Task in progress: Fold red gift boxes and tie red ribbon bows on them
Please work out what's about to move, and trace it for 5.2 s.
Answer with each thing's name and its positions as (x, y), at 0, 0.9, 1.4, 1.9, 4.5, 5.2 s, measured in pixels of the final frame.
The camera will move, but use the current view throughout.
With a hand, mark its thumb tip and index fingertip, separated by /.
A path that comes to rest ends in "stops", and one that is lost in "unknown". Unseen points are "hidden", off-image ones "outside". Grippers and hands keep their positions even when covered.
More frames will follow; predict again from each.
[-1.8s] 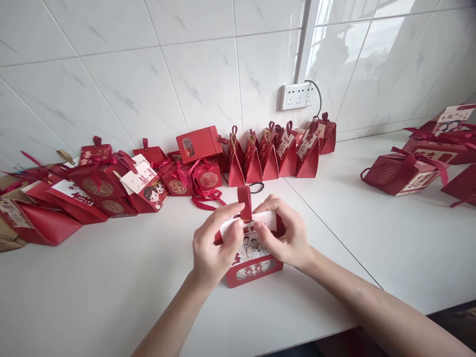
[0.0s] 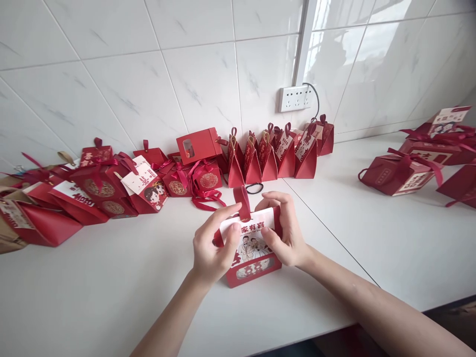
red triangular gift box with white illustrated flap: (250, 250) (238, 200) (270, 215) (258, 210) (239, 213) (263, 233)
left hand: (235, 223)/(240, 205) (244, 217)/(222, 195) (254, 245)/(247, 210) (249, 243)/(234, 210) (228, 213)/(215, 208) (269, 266)/(252, 232)
right hand: (261, 227)/(262, 200) (258, 203)/(254, 203) (260, 198)/(257, 201) unknown

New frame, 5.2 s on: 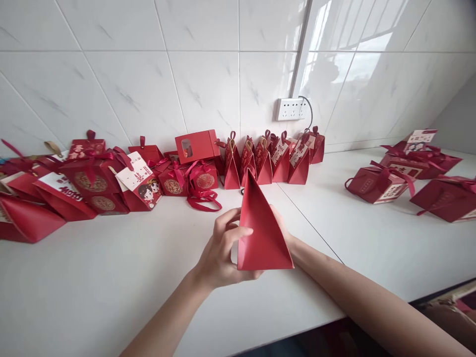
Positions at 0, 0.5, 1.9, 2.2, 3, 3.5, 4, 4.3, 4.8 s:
red triangular gift box with white illustrated flap: (260, 232) (236, 207) (255, 217) (254, 217) (254, 219) (208, 192) (53, 252) (9, 267) (37, 250)
left hand: (265, 264)/(251, 229) (211, 199)/(217, 198) (238, 227)/(227, 190) (242, 240)/(247, 200) (223, 229)/(246, 205) (205, 205)/(191, 192) (65, 262)/(4, 276) (89, 215)/(49, 198) (105, 169)/(58, 165)
right hand: (257, 204)/(256, 217) (264, 192)/(257, 210) (265, 203)/(266, 219) (259, 204)/(267, 217) unknown

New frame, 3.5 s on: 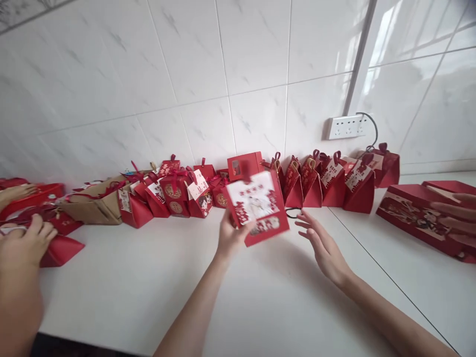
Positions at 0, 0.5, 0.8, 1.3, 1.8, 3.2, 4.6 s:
red triangular gift box with white illustrated flap: (257, 207) (151, 235) (140, 239) (153, 230) stops
square red gift box with ribbon and gold rope handles: (174, 188) (174, 188) (174, 188) (174, 184) (193, 164) (284, 238) (268, 235)
left hand: (255, 219)/(243, 206) (158, 243)/(132, 244) (177, 214)/(161, 199) (183, 181)/(160, 177) (208, 177)/(168, 158) (279, 247)/(276, 265) (283, 260)/(286, 277)
right hand: (308, 228)/(298, 214) (285, 247)/(280, 246) (283, 249)/(279, 247) (283, 248)/(278, 246) (281, 250)/(278, 239) (296, 235)/(290, 213) (280, 263)/(280, 273)

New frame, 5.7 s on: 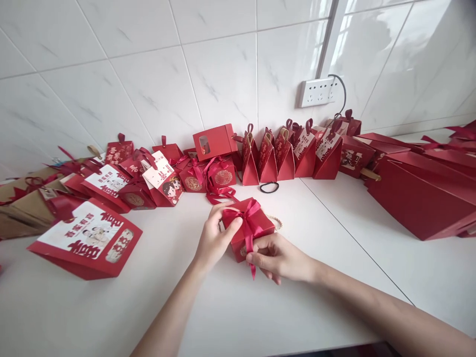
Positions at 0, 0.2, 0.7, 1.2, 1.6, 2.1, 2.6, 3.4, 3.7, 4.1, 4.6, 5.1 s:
square red gift box with ribbon and gold rope handles: (248, 228) (250, 231) (250, 241) (251, 240) (258, 242) (258, 245) (258, 245) (257, 247) (257, 246) (257, 245) (251, 244) (244, 235)
left hand: (239, 215)/(238, 211) (236, 213)/(234, 217) (243, 219)/(240, 212) (248, 230)/(241, 216) (243, 234)/(246, 214) (244, 234)/(253, 235) (238, 228)/(243, 238) (200, 214)/(202, 215) (192, 214)/(194, 214) (196, 214)/(197, 216) (183, 206)/(181, 206) (174, 205)/(181, 213)
right hand: (244, 257)/(256, 269) (244, 263)/(255, 275) (265, 232)/(286, 242) (258, 233)/(268, 235) (263, 214)/(273, 221) (266, 213)/(272, 222) (267, 214)/(274, 222) (306, 193)/(307, 195) (315, 191)/(314, 190) (312, 191)/(311, 191) (324, 196)/(334, 203) (328, 179)/(341, 203)

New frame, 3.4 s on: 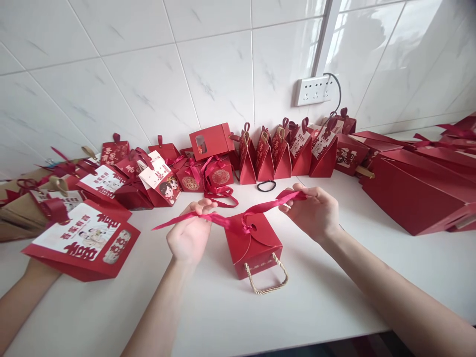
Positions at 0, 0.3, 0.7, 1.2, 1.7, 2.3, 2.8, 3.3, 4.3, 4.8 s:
square red gift box with ribbon and gold rope handles: (254, 245) (253, 244) (253, 244) (247, 243) (240, 234) (245, 233) (248, 232) (250, 232) (245, 244) (244, 249)
left hand: (197, 214)/(198, 215) (189, 214)/(191, 214) (193, 214)/(194, 216) (180, 206)/(177, 207) (171, 206)/(178, 213) (228, 213)/(222, 226) (230, 218)/(220, 231) (229, 222)/(221, 232) (173, 201)/(170, 211) (223, 216)/(223, 216)
right hand: (301, 192)/(302, 193) (310, 190)/(308, 188) (307, 189)/(306, 190) (318, 195)/(328, 201) (321, 178)/(335, 201) (263, 234)/(278, 255) (267, 224)/(280, 244) (275, 220)/(285, 230) (306, 246)/(306, 257) (251, 222)/(247, 225)

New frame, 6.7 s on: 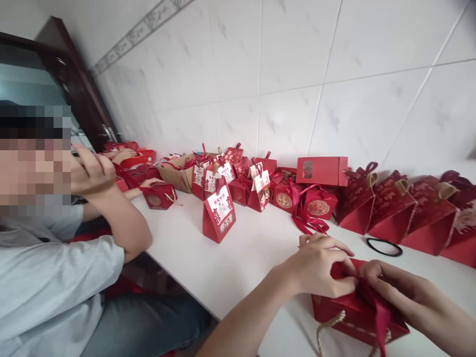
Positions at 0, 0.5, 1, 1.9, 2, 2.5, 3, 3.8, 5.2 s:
square red gift box with ribbon and gold rope handles: (356, 305) (343, 285) (372, 302) (428, 279) (407, 274) (401, 273) (407, 274) (377, 260) (399, 261)
left hand: (360, 285)/(350, 281) (359, 286)/(354, 280) (349, 251)/(352, 255) (400, 197)/(394, 192) (389, 204)/(395, 191) (391, 176)/(370, 182) (350, 142)/(345, 158) (363, 148)/(341, 155) (357, 146)/(345, 160)

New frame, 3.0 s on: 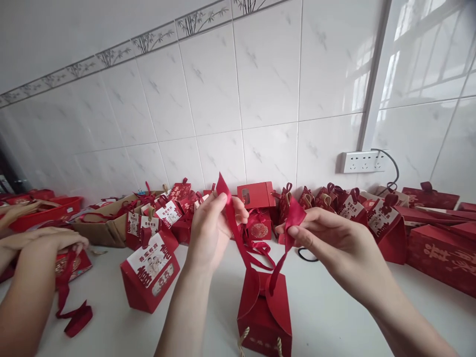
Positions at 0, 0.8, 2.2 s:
square red gift box with ribbon and gold rope handles: (265, 311) (247, 304) (255, 301)
right hand: (284, 231)/(293, 237) (273, 229)/(277, 235) (283, 219)/(287, 226)

